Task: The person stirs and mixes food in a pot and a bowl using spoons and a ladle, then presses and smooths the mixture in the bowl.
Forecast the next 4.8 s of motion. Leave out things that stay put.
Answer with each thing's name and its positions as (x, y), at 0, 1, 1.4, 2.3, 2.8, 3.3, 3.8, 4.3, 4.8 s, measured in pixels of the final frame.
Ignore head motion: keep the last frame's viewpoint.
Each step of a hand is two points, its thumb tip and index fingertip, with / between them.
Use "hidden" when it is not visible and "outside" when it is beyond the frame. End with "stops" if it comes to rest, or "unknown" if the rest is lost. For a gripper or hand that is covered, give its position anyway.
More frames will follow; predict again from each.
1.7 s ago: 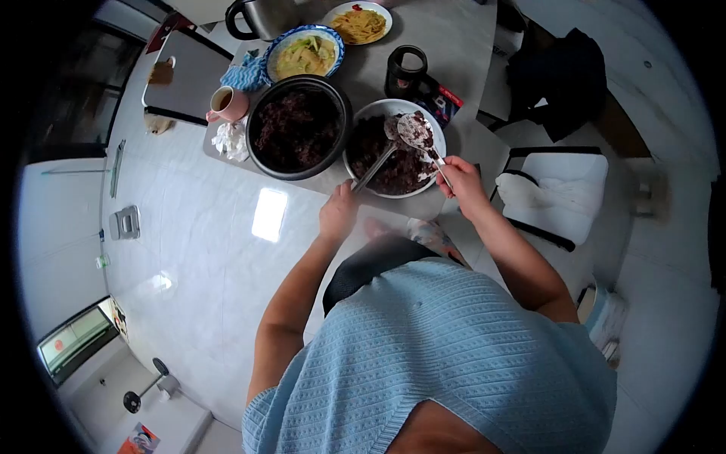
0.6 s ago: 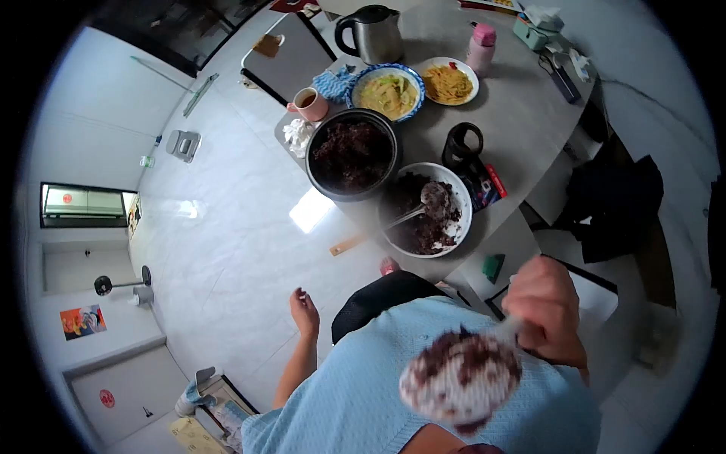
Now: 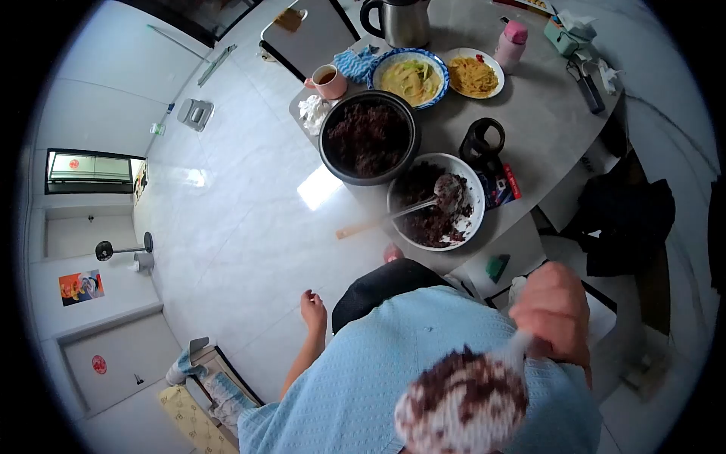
metal ladle with wooden handle: (411, 209) (402, 209) (383, 207) (411, 231) (406, 228) (399, 230) stops
white plastic rice paddle: (473, 395) (476, 223) (483, 220) (486, 218) (473, 194) (452, 186) (421, 190) (426, 176) (440, 180)
left hand: (315, 295)/(310, 291) (358, 237)/(354, 228) (354, 236)/(352, 240) (381, 238)/(370, 254) (375, 239)/(374, 242) (378, 208)/(385, 207) (386, 203)/(396, 202) (387, 209)/(393, 202) (388, 213)/(397, 206)
right hand: (516, 347)/(524, 329) (490, 247)/(486, 246) (494, 247)/(490, 245) (493, 251)/(488, 248) (483, 215)/(486, 214) (455, 200)/(460, 200) (423, 220)/(424, 217) (433, 201)/(434, 198) (446, 204)/(449, 203)

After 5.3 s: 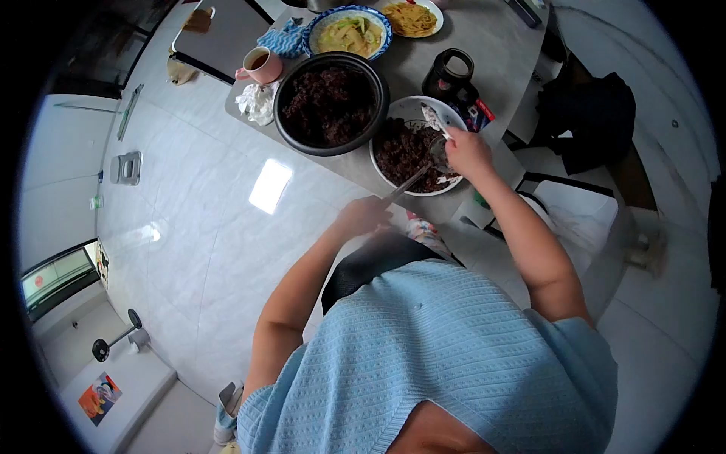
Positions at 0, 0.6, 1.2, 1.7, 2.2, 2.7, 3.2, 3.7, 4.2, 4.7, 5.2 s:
metal ladle with wooden handle: (413, 179) (394, 176) (385, 145) (390, 145) (392, 143) (398, 140) (395, 142) (394, 142) (393, 142) (406, 149) (405, 148)
white plastic rice paddle: (436, 121) (458, 137) (443, 141) (453, 146) (455, 154) (453, 168) (419, 173) (436, 162) (420, 166) (458, 162) (439, 153)
left hand: (389, 213)/(383, 208) (348, 230)/(346, 223) (347, 202)/(348, 198) (353, 199)/(355, 193) stops
right hand: (450, 142)/(449, 135) (467, 158)/(467, 153) (455, 161)/(455, 151) (460, 170)/(460, 157) (464, 180)/(466, 166) (460, 198)/(462, 195) (428, 212)/(431, 193) (442, 191)/(444, 184) (437, 200)/(434, 183) (468, 188)/(461, 182) (451, 173)/(447, 166)

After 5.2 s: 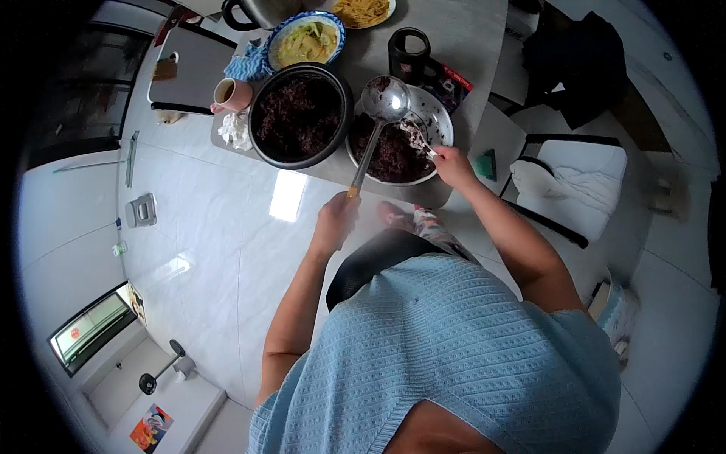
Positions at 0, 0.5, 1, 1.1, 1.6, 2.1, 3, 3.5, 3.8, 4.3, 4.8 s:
metal ladle with wooden handle: (371, 144) (375, 143) (388, 151) (393, 146) (398, 146) (401, 148) (397, 159) stops
white plastic rice paddle: (417, 137) (439, 133) (484, 149) (528, 201) (620, 269) (476, 221) (320, 127) (322, 93) (320, 94) (311, 85) (295, 89)
left hand: (355, 200)/(356, 202) (363, 198)/(364, 205) (381, 196)/(381, 186) (383, 190)/(382, 189) (400, 196)/(393, 198) (407, 199)/(398, 201) (216, 422)/(211, 438) (218, 207)/(256, 189) (239, 145)/(245, 144) (246, 114)/(254, 113) (246, 113)/(253, 112)
right hand: (435, 156)/(430, 149) (468, 152)/(458, 152) (551, 135)/(524, 138) (598, 141)/(566, 154) (647, 178)/(590, 223) (526, 90)/(479, 91) (371, 149)/(346, 151) (360, 99)/(347, 108) (342, 105)/(346, 106) (329, 97)/(329, 92) (306, 90)/(316, 90)

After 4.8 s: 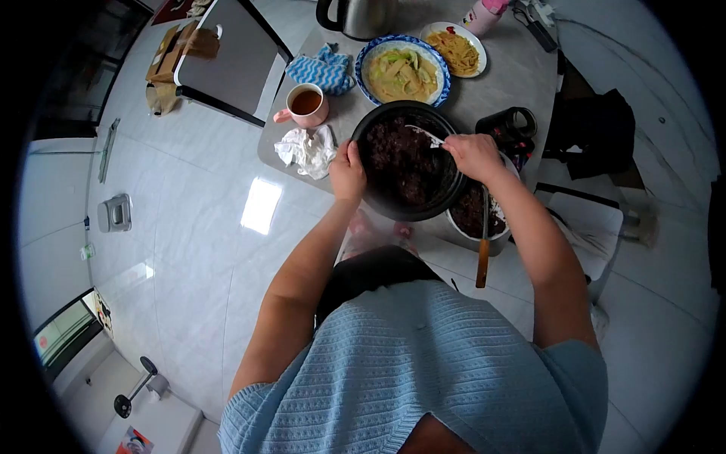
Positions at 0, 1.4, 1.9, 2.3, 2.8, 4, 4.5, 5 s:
white plastic rice paddle: (427, 136) (456, 187) (522, 205) (515, 212) (519, 213) (449, 142) (421, 129) (424, 164)
right hand: (445, 145)/(450, 146) (477, 189)/(471, 200) (532, 220)/(524, 225) (521, 231)/(521, 231) (523, 241)/(526, 236) (466, 162)/(467, 161) (441, 142)/(439, 140) (440, 180)/(442, 182)

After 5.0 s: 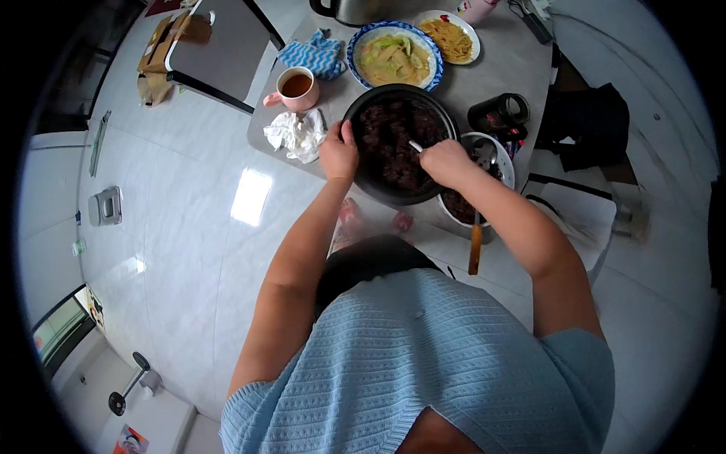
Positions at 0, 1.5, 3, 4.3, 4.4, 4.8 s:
white plastic rice paddle: (415, 146) (422, 175) (452, 172) (506, 202) stops
right hand: (431, 163)/(433, 165) (428, 172)/(437, 180) (466, 184)/(456, 189) (507, 226)/(512, 221) stops

